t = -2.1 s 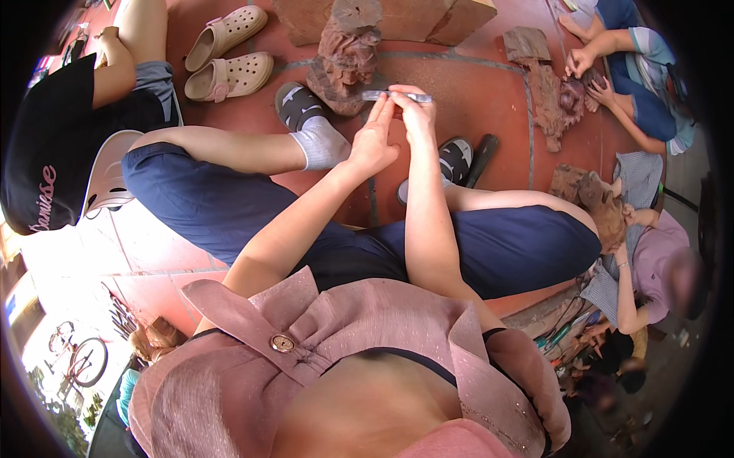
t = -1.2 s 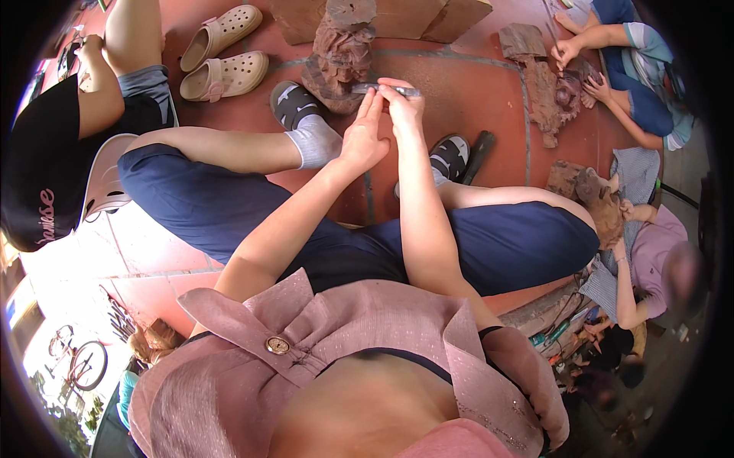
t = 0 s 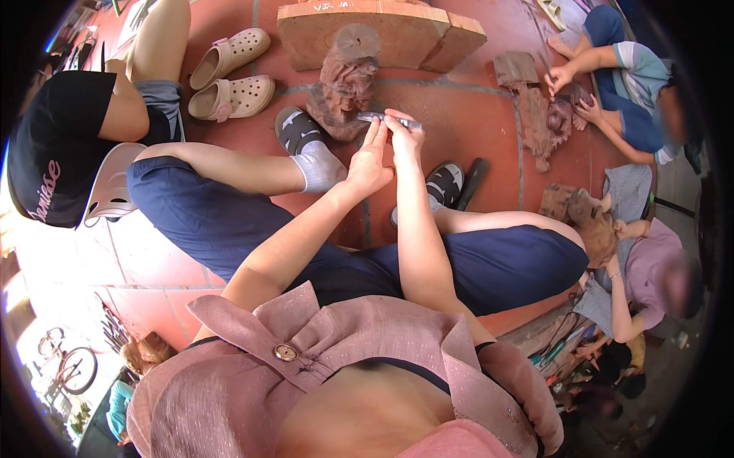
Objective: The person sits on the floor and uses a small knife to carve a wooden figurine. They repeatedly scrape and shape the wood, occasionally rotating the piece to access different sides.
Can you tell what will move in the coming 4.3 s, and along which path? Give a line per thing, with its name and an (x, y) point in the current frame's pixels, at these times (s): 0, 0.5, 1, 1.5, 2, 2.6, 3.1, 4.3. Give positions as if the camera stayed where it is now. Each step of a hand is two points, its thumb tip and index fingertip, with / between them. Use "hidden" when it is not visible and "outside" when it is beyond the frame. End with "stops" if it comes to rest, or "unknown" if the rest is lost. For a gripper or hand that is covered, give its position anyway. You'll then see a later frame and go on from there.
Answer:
dark wooden figurine: (345, 85) (345, 85) (345, 85) (345, 85) (354, 93) (365, 98) (376, 91) (412, 108)
flat metal carving knife: (388, 119) (433, 121) (397, 127) (482, 55) outside outside hidden (507, 43)
left hand: (388, 163)/(382, 123) (389, 152)/(373, 136) (372, 154)/(370, 153) (342, 113)/(344, 116) (386, 68)/(348, 27) (380, 82)/(358, 48) (386, 84)/(369, 49) (429, 83)/(417, 50)
right hand: (386, 117)/(388, 110) (426, 117)/(424, 112) (377, 138)/(375, 134) (434, 51)/(441, 39) outside outside outside (509, 24)/(507, 29)

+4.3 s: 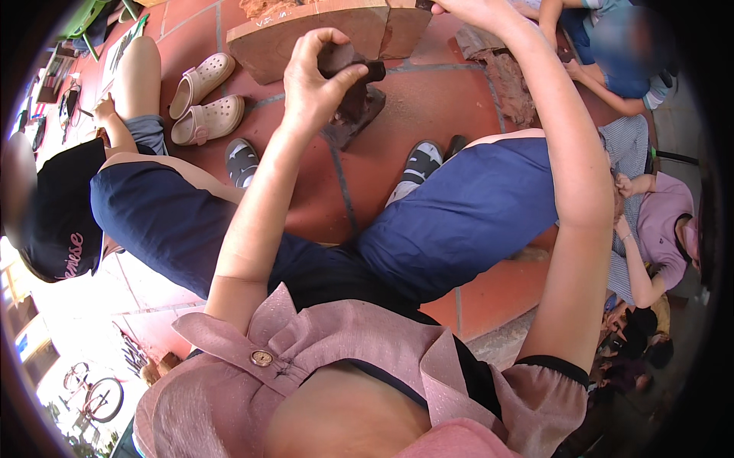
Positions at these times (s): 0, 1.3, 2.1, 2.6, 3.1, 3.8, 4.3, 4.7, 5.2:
dark wooden figurine: (353, 96) (317, 65) (322, 70) (326, 71) (320, 73) (322, 72) (322, 71) (317, 72) (317, 76)
flat metal carving knife: (427, 5) (402, 2) (316, 12) (320, 15) (312, 29) (309, 32) (307, 24) (306, 24) (299, 58)
left hand: (362, 68)/(341, 40) outside outside outside outside outside outside outside outside
right hand: outside (380, 18)/(377, 14) (305, 34)/(311, 24) (309, 33)/(314, 24) (302, 40)/(307, 30) (300, 45)/(304, 34) (297, 43)/(297, 29) (295, 47)/(298, 33) (296, 60)/(294, 58)

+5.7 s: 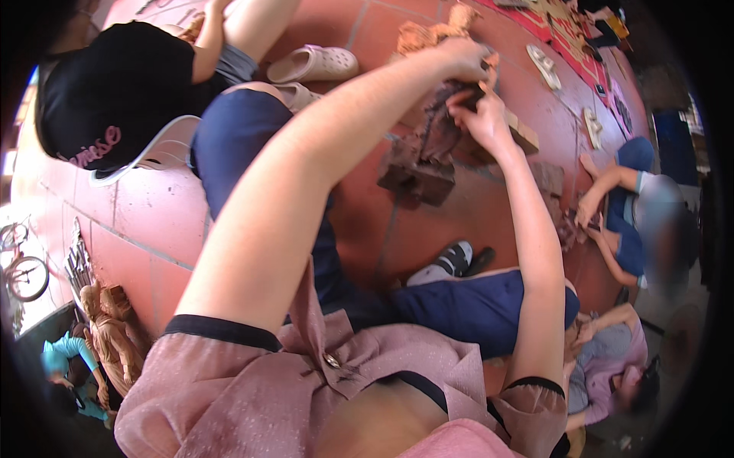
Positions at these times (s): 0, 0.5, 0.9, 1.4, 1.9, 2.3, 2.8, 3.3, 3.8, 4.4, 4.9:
dark wooden figurine: (432, 140) (429, 139) (430, 138) (428, 154) (431, 140) (432, 142) (435, 137) (436, 132) (434, 132) (432, 137) (431, 140)
flat metal carving knife: (462, 101) (461, 101) (454, 110) (455, 107) (456, 104) (473, 90) (512, 80) (501, 82) (490, 84) (470, 81) (464, 80)
left hand: (483, 79)/(488, 60) (477, 77)/(473, 63) (476, 75)/(474, 63) (481, 85)/(480, 76) (478, 84)/(472, 70) (475, 81)/(474, 69) (470, 77)/(474, 68) (459, 61)/(463, 53) (464, 63)/(464, 55) (468, 61)/(465, 53) (472, 65)/(466, 53)
right hand: (451, 112)/(449, 109) (445, 113)/(441, 109) (442, 121)/(441, 114) (434, 137)/(431, 134) (448, 111)/(449, 105) (466, 99)/(466, 94) (501, 84)/(498, 78) (531, 84)/(529, 79) (474, 90)/(473, 83) (457, 89)/(458, 83) (454, 84)/(454, 77)

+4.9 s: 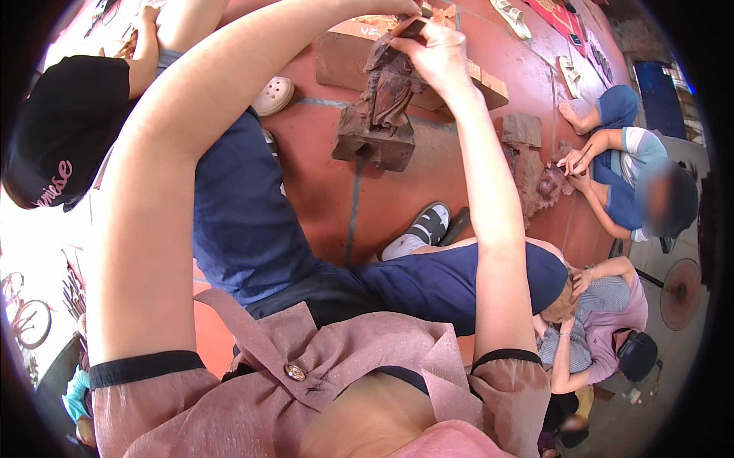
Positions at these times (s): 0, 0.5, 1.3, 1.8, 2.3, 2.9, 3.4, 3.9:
dark wooden figurine: (383, 101) (380, 99) (384, 102) (382, 86) (385, 95) (392, 80) stops
flat metal carving knife: (408, 31) (400, 34) (430, 94) (372, 109) (418, 125) (411, 132) (350, 162) (360, 137)
left hand: (418, 14)/(410, 3) (414, 13)/(407, 3) (418, 21)/(414, 12) (404, 25)/(419, 12) (394, 35)/(418, 16) (370, 83)/(363, 58) (349, 142)/(359, 149) (350, 153)/(360, 159)
right hand: (397, 37)/(395, 29) (393, 40)/(389, 31) (427, 88)/(430, 77) (387, 100)/(387, 91) (420, 108)/(419, 104) (417, 137)/(416, 130) (353, 163)/(358, 160) (363, 128)/(358, 138)

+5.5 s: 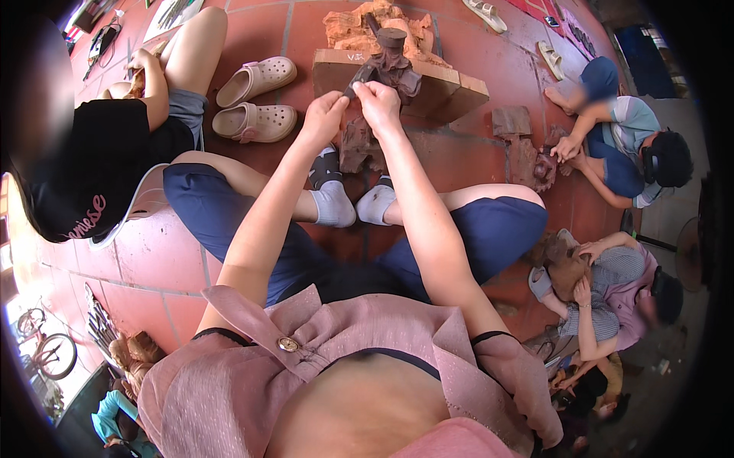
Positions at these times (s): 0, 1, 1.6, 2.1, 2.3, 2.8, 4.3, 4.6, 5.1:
flat metal carving knife: (354, 88) (339, 93) (353, 117) (354, 106) (357, 106) (360, 97) (351, 95) (349, 97) (351, 107)
left hand: (345, 102)/(352, 113) (328, 108)/(330, 120) (347, 134)/(352, 142) (349, 123)/(353, 133) (352, 125)/(355, 132) (355, 117)/(358, 126) (344, 116)/(347, 128) (341, 116)/(346, 126) (345, 123)/(351, 132)
right hand: (355, 88)/(356, 101) (338, 98)/(339, 104) (353, 115)/(351, 127) (353, 103)/(352, 118) (358, 104)/(357, 119) (361, 93)/(360, 111) (350, 99)/(352, 108) (349, 99)/(352, 109) (349, 106)/(353, 121)

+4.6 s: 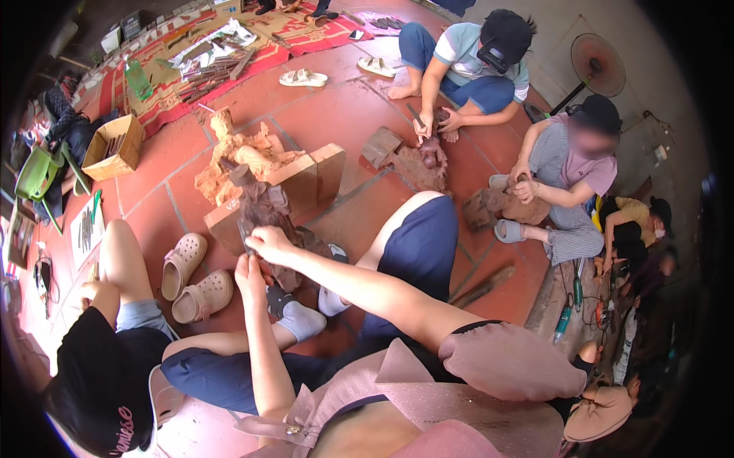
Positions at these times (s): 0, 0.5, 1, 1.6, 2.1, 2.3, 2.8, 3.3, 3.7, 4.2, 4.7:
flat metal carving knife: (247, 238) (254, 243) (256, 244) (260, 244) (277, 272) (279, 280) (254, 273) (243, 252) (242, 252) (240, 262) (238, 240)
left hand: (252, 256)/(261, 260) (259, 259)/(268, 261) (260, 260)/(269, 262) (264, 258)/(273, 263) (295, 273)/(265, 256) (290, 273)/(275, 266) (257, 261)/(257, 256) (246, 241)/(248, 235) (244, 246)/(242, 238) (243, 255)/(238, 246) (238, 234)/(235, 225)
right hand: (248, 240)/(256, 244) (253, 244)/(264, 251) (257, 243)/(264, 253) (258, 244)/(267, 253) (275, 250)/(274, 257) (280, 262)/(276, 267) (295, 260)/(296, 260) (306, 287)/(306, 285) (303, 288)/(304, 286) stops

